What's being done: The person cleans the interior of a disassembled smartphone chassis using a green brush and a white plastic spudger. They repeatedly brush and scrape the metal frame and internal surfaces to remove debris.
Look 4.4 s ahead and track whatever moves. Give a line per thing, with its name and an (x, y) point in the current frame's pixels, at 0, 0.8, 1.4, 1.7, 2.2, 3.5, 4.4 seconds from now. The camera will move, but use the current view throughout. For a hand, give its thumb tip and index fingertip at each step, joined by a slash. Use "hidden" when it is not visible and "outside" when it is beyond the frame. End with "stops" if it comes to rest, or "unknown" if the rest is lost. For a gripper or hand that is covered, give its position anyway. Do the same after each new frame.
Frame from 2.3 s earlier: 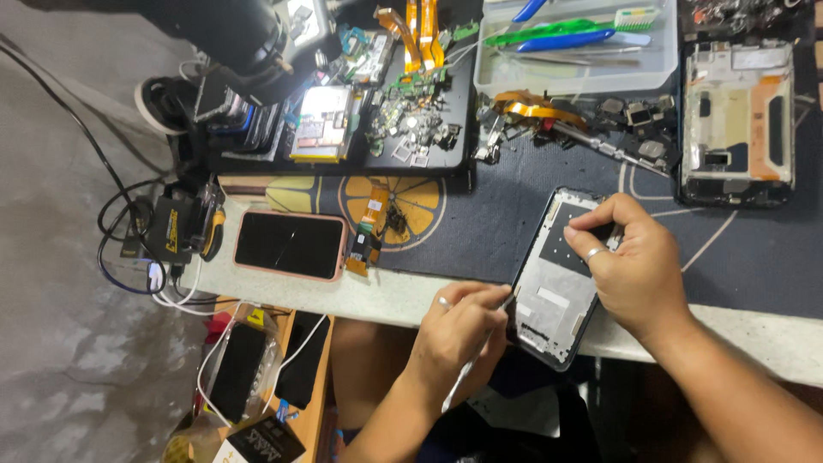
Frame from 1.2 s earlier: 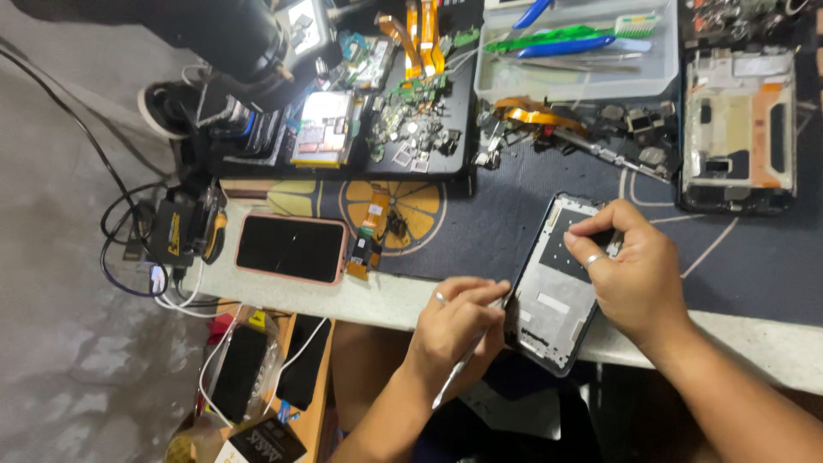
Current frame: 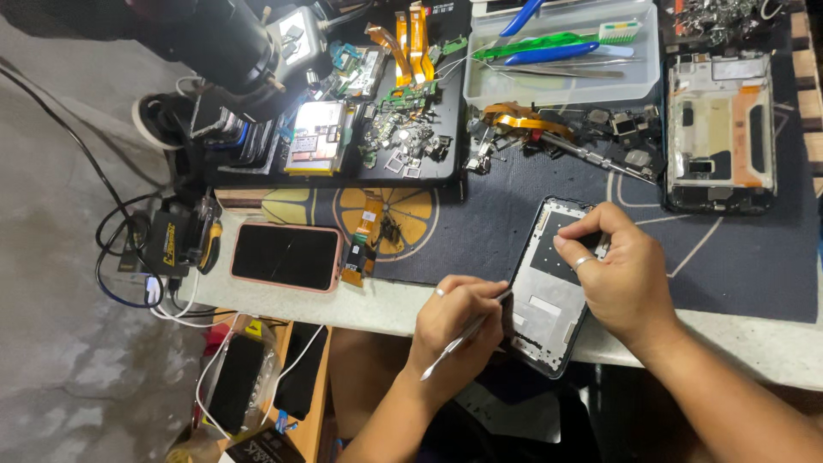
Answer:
thin silver spudger: (460, 338) (468, 333) (466, 345) (478, 310) (476, 323) (495, 336) (504, 354)
left hand: (496, 305)/(491, 302) (499, 307)/(494, 302) (493, 318)/(490, 314) (512, 279)/(504, 278) (509, 286)/(507, 280) (512, 299)/(514, 291) (518, 311)/(518, 300)

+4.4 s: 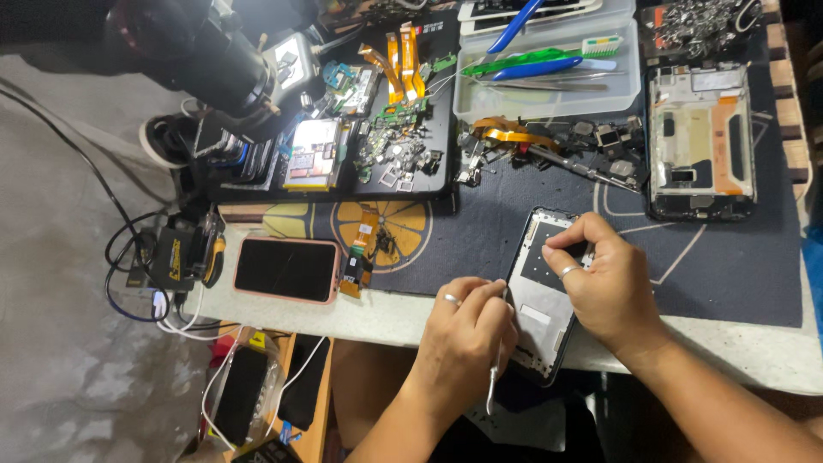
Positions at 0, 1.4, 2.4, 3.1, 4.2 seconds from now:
smartphone chassis with black dotted pad: (541, 296) (532, 299) (556, 292) (557, 262) (560, 268)
green toothbrush: (540, 57) (540, 57) outside (579, 269) (601, 290)
thin silver spudger: (495, 360) (543, 85) (522, 104) stops
left hand: (506, 317)/(505, 306) (512, 103)/(518, 95) (533, 35)/(542, 2) (535, 296)/(555, 264) (545, 284)/(572, 258)
right hand: (548, 251)/(557, 248) (545, 252)/(554, 250) (575, 254)/(624, 193) (606, 263)/(629, 226) (609, 271)/(613, 227)

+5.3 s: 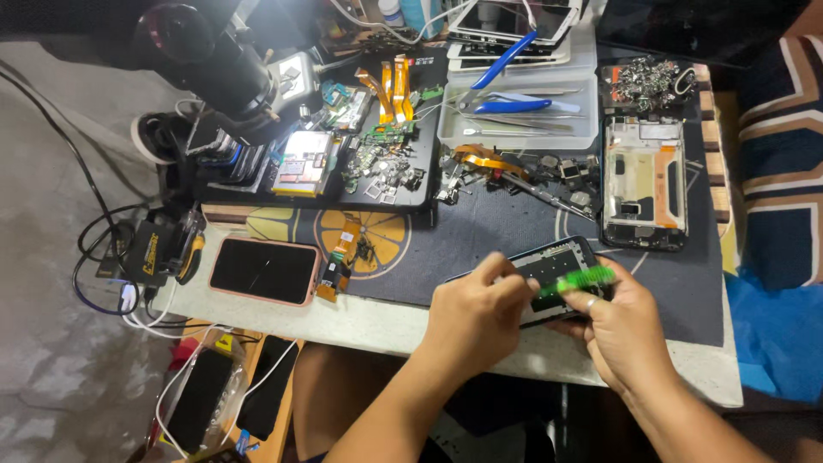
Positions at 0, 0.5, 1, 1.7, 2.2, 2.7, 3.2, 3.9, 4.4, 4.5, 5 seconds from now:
smartphone chassis with black dotted pad: (530, 286) (533, 284) (527, 286) (529, 286) (532, 284) (525, 292) (520, 297) (517, 303) (494, 292) (463, 275) (492, 267)
green toothbrush: (550, 288) (546, 281) (488, 243) (501, 279) (538, 254) (431, 260) (436, 276) (490, 313) (343, 275) (335, 276) (360, 293)
left hand: (517, 290)/(526, 290) (521, 280)/(519, 282) (473, 257)/(471, 257) (488, 286)/(490, 286) (516, 280)/(527, 267) (423, 280)/(419, 265) (436, 306)/(438, 288) (463, 334)/(476, 309) (348, 305)/(343, 292) (336, 312)/(329, 300) (369, 325)/(364, 308)
right hand: (568, 288)/(572, 258) (562, 283)/(567, 265) (565, 285)/(566, 256) (566, 286)/(569, 257) (568, 287)/(572, 258) (573, 282)/(579, 272) (555, 314)/(570, 271) (554, 323)/(573, 277) (514, 337)/(545, 308) (482, 316)/(498, 299) (514, 304)/(541, 266)

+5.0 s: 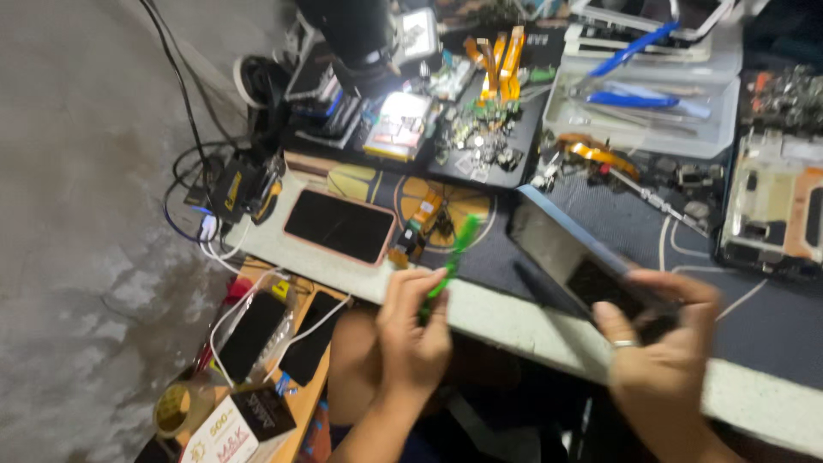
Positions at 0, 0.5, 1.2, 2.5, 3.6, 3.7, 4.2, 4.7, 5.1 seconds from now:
smartphone chassis with black dotted pad: (589, 268) (745, 324) (736, 329) (598, 334) (598, 338) (597, 337) (603, 339) (594, 335) (581, 328)
green toothbrush: (450, 266) (565, 331) (544, 280) (596, 338) (538, 271) (574, 290) (635, 308) (576, 291) (534, 277)
left hand: (448, 299)/(448, 282) (512, 346)/(523, 320) (515, 315)/(526, 283) (535, 351)/(548, 324) (544, 271)/(530, 269) (555, 287)/(550, 285) (578, 292)/(563, 289) (553, 277)/(544, 276) (525, 272)/(513, 273)
right hand: (604, 310)/(650, 277) (774, 357)/(780, 325) (777, 379)/outside (633, 337)/(625, 292) (630, 347)/(631, 304) (625, 344)/(625, 303) (624, 338)/(626, 298) (615, 343)/(622, 301) (615, 336)/(621, 300)

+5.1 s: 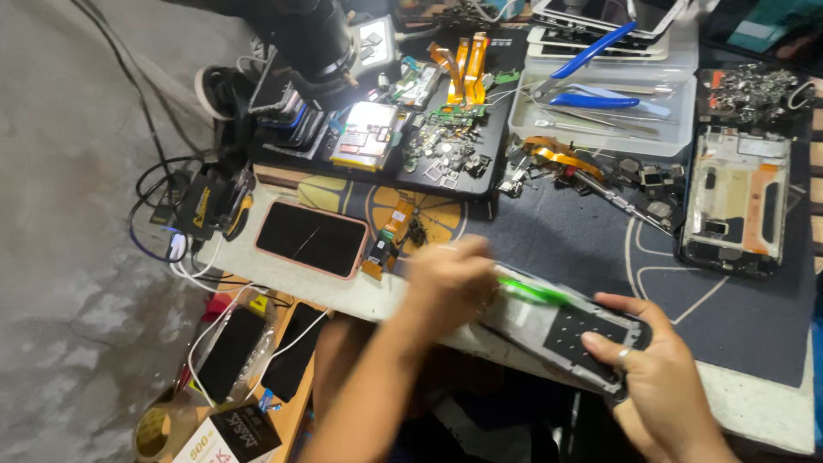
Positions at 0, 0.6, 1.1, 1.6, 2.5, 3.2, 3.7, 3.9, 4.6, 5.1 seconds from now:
smartphone chassis with black dotted pad: (559, 331) (560, 322) (569, 325) (572, 312) (567, 325) (555, 348) (559, 353) (557, 347) (535, 356) (547, 340)
green toothbrush: (508, 286) (438, 294) (501, 299) (425, 251) (463, 283) (457, 307) (464, 301) (393, 276) (606, 234) (590, 233)
left hand: (500, 281)/(487, 283) (421, 310)/(423, 298) (483, 312)/(491, 311) (409, 286)/(414, 263) (443, 304)/(455, 281) (435, 334)/(443, 314) (441, 341)/(455, 304) (375, 318)/(379, 299) (579, 227)/(599, 221) (533, 108)/(536, 100)
right hand: (591, 337)/(596, 300) (629, 307)/(611, 297) (664, 304)/(612, 303) (627, 305)/(620, 291) (624, 318)/(616, 302) (590, 315)/(522, 318) (591, 322)/(539, 302) (590, 323)/(534, 308) (566, 337)/(517, 328) (569, 344)/(543, 316)

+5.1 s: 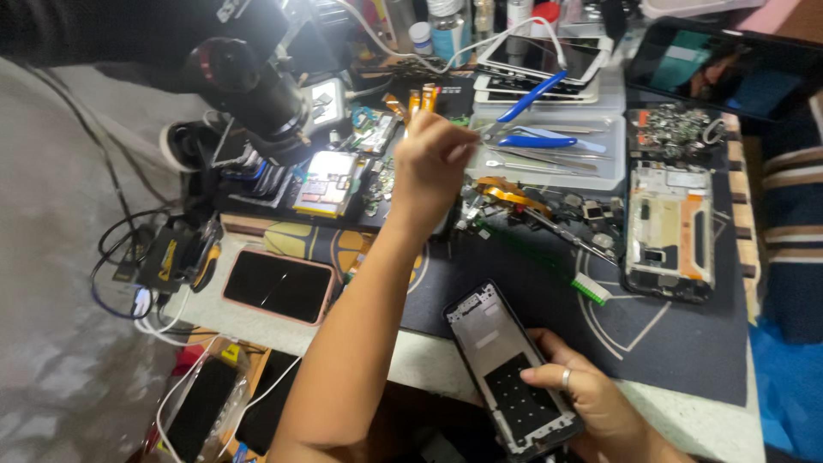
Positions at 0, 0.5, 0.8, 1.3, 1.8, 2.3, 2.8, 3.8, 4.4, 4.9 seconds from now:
smartphone chassis with black dotted pad: (509, 369) (515, 353) (500, 346) (495, 343) (494, 342) (493, 341) (495, 338) (498, 347) (494, 341) (495, 341)
left hand: (475, 145)/(476, 137) (390, 190)/(381, 187) (378, 230)/(373, 229) (521, 160)/(527, 159) (535, 146)/(536, 150) (520, 135)/(522, 136) (555, 172)/(545, 177) (576, 132)/(581, 135) (560, 133)/(554, 138) (554, 144)/(554, 147)
right hand: (528, 372)/(506, 344) (519, 339)/(507, 326) (506, 344)/(493, 313) (500, 330)/(494, 314) (499, 331)/(493, 318) (500, 329)/(499, 309) (502, 327)/(496, 316) stops

